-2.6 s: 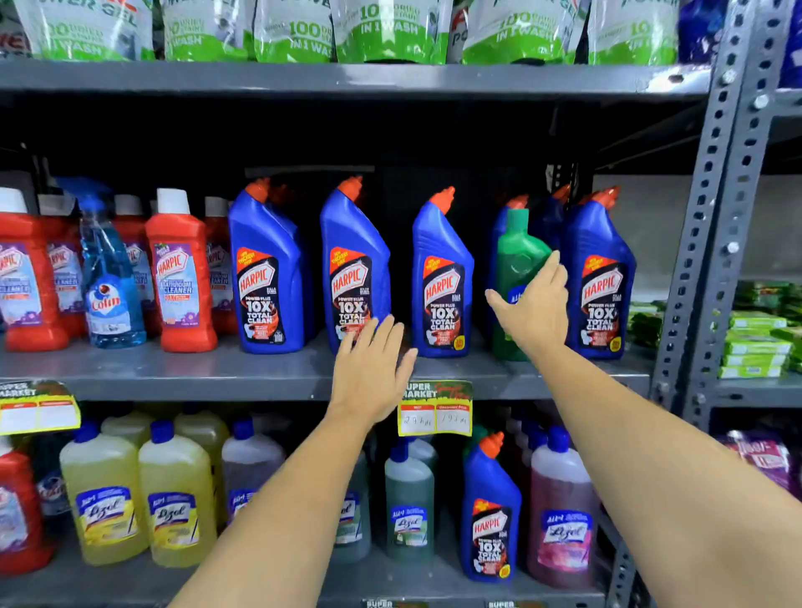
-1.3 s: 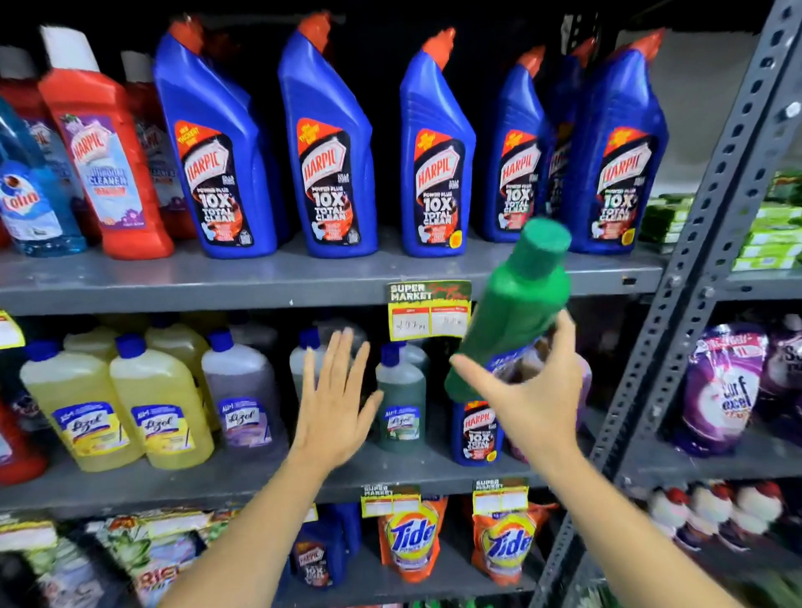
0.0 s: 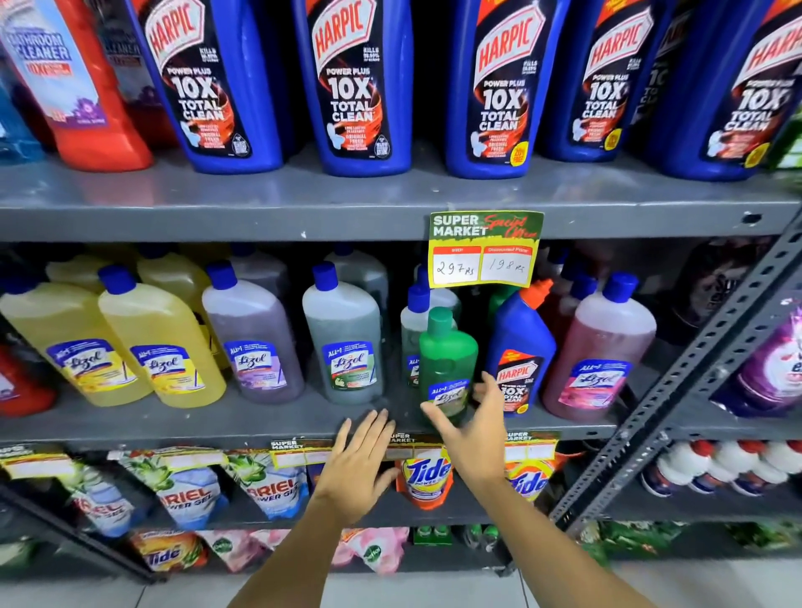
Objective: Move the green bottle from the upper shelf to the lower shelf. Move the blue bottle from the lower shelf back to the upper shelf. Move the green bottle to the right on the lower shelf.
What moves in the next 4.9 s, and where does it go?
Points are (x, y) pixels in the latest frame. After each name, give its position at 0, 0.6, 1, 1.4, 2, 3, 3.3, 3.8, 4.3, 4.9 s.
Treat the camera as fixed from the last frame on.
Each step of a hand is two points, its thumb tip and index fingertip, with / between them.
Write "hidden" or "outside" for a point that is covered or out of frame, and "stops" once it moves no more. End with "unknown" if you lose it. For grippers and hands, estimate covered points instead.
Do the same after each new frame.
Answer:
blue Harpic toilet cleaner bottle: (518, 351) (518, 351) (576, 355) outside (664, 27) (645, 23) (644, 21) (638, 58) stops
left hand: (398, 465)/(389, 422) (399, 467)/(390, 419) (415, 395)/(428, 350) (440, 208)/(447, 148) (435, 209)/(441, 179) (434, 213)/(441, 178) (434, 210)/(441, 178) (435, 207)/(425, 181) (412, 351)/(391, 302) (402, 450)/(385, 409)
right hand: (426, 402)/(475, 372) (481, 361)/(545, 347) (517, 379)/(587, 346) (672, 140)/outside (605, 47)/(724, 23) (555, 150)/(668, 79) (550, 149)/(670, 81) (559, 138)/(720, 62) (496, 331)/(532, 300) (410, 380)/(471, 340)

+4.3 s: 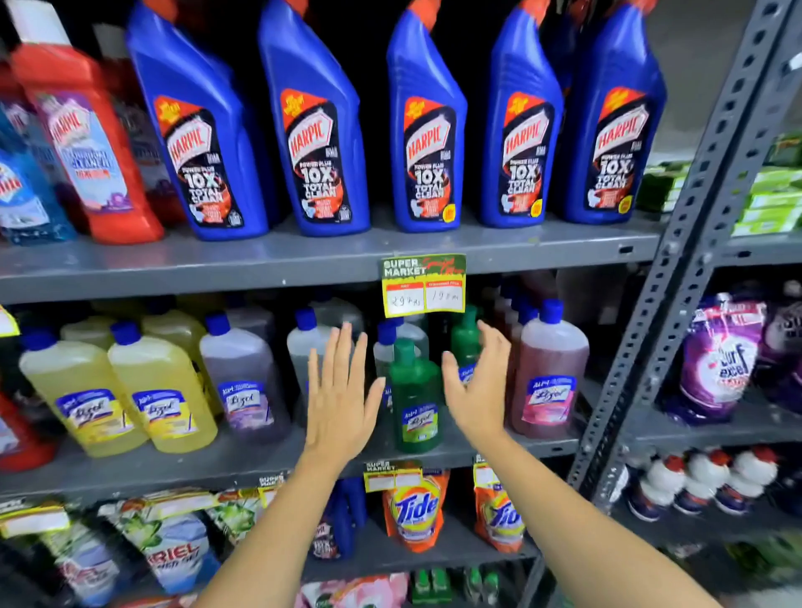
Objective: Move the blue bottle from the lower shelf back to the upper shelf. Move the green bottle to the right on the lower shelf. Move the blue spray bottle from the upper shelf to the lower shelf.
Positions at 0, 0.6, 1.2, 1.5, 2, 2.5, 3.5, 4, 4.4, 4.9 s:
green Lizol bottle: (414, 397) (413, 388) (481, 379) (482, 378) (475, 376) (476, 374) hidden hidden hidden hidden
left hand: (379, 374)/(360, 335) (382, 477)/(366, 441) (381, 476)/(368, 440) (382, 475)/(368, 440) (381, 474)/(367, 441) (380, 472)/(366, 441) outside outside outside outside
right hand: (448, 353)/(477, 325) (384, 407)/(436, 368) (451, 395)/(500, 363) (452, 405)/(503, 362) (444, 401)/(495, 364) (445, 406)/(505, 371) (16, 306)/(12, 229) outside outside (13, 239)/(43, 247)

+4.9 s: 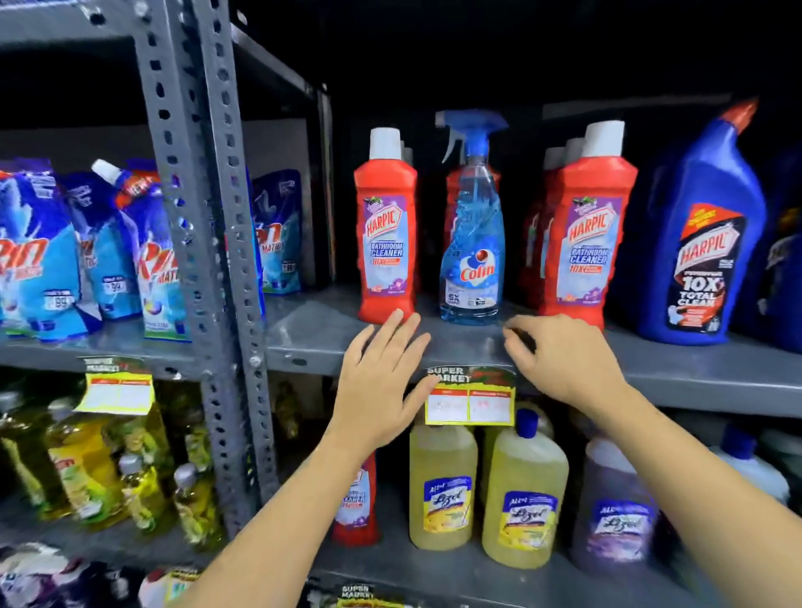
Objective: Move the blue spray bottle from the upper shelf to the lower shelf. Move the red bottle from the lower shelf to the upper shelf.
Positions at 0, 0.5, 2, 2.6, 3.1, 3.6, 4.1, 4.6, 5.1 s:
blue Colin spray bottle: (472, 229) (482, 235) (459, 518) (445, 514) (433, 510) stops
red Harpic bathroom cleaner bottle: (358, 496) (358, 496) (358, 496) (358, 496) (363, 477) (350, 472) (505, 188) (495, 248) (490, 247)
left hand: (439, 370)/(428, 332) (431, 378)/(426, 340) outside/(395, 565) outside/(393, 565) outside/(392, 565) outside/(387, 569) (387, 394)/(394, 341) (401, 397)/(406, 355) (403, 400)/(408, 357)
right hand: (513, 336)/(518, 344) (456, 257)/(505, 239) (434, 551)/(473, 513) (434, 537)/(487, 503) (340, 498)/(396, 460) (338, 501)/(356, 465) (480, 235)/(504, 203) (483, 264)/(513, 240) (466, 329)/(498, 287)

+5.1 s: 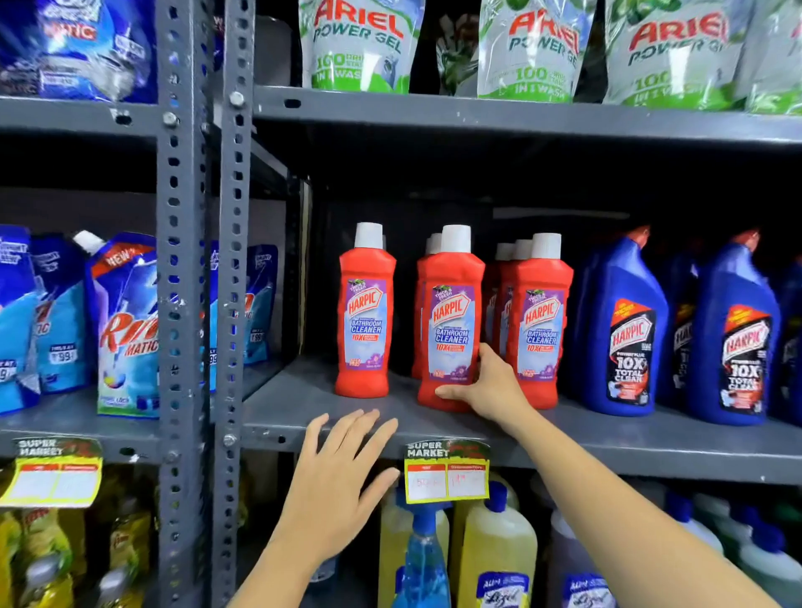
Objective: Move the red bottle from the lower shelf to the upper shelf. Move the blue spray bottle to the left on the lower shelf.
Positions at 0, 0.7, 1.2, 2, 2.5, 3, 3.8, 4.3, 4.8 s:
blue Colin spray bottle: (422, 567) (422, 567) (422, 567) (422, 567) (414, 591) (361, 583) (302, 552) stops
left hand: (392, 468)/(389, 425) (391, 465)/(391, 425) (393, 469)/(389, 423) outside outside outside outside outside outside
right hand: (435, 395)/(458, 356) (433, 384)/(445, 348) (432, 383)/(445, 357) (431, 586)/(451, 554) outside/(431, 586) outside/(391, 586) (299, 601)/(325, 566) outside/(325, 564) (296, 597)/(321, 552)

